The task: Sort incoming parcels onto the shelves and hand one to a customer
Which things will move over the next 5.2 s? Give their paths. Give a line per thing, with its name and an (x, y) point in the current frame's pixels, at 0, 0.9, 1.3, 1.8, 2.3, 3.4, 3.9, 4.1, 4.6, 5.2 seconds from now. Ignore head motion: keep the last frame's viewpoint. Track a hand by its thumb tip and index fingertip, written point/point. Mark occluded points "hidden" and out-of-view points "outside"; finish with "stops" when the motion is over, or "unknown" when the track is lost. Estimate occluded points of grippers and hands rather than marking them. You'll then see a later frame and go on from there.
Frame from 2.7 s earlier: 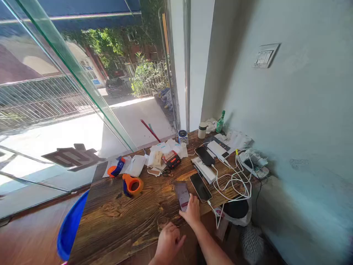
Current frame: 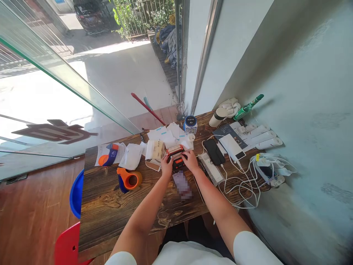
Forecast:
white label paper roll: hidden hidden hidden hidden hidden hidden hidden hidden (262, 120) (272, 187)
right hand: (182, 156)/(182, 155) (180, 157)/(179, 157) (180, 156)/(180, 157) (180, 157)/(180, 158) (182, 157)/(181, 157) (238, 147)/(236, 149) (280, 135)/(278, 129) (281, 135)/(278, 129) (283, 134)/(278, 129) (278, 198)/(266, 176)

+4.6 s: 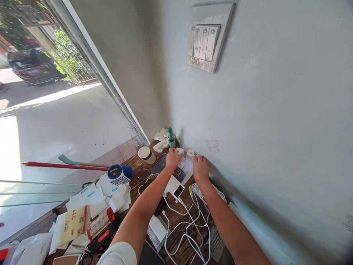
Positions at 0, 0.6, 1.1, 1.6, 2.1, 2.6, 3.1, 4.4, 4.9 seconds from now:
white label paper roll: (179, 152) outside hidden hidden hidden hidden hidden hidden hidden
left hand: (181, 155)/(176, 152) outside unknown
right hand: (198, 162)/(194, 158) outside unknown

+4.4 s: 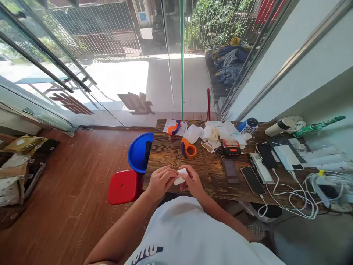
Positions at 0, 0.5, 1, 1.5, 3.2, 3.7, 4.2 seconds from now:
white label paper roll: (181, 176) (155, 172) (160, 169) (160, 162) (172, 163) (198, 166) (249, 166)
left hand: (176, 178)/(177, 179) (114, 156)/(114, 158) (126, 157)/(126, 154) (130, 151)/(132, 152) unknown
right hand: (181, 173)/(180, 171) (156, 168)/(159, 166) (160, 167)/(164, 165) (155, 165)/(164, 160) (168, 164)/(175, 161) (199, 166)/(199, 164) (247, 166)/(250, 163)

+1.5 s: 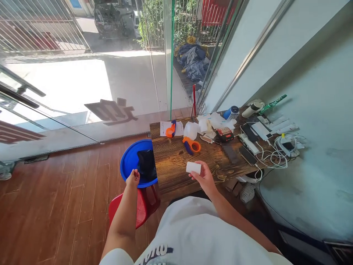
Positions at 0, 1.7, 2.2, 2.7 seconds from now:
white label paper roll: (194, 168) (200, 164) (226, 158) (249, 145)
right hand: (192, 172)/(196, 164) (199, 167)/(201, 161) (229, 158)/(224, 156) (248, 146)/(248, 143)

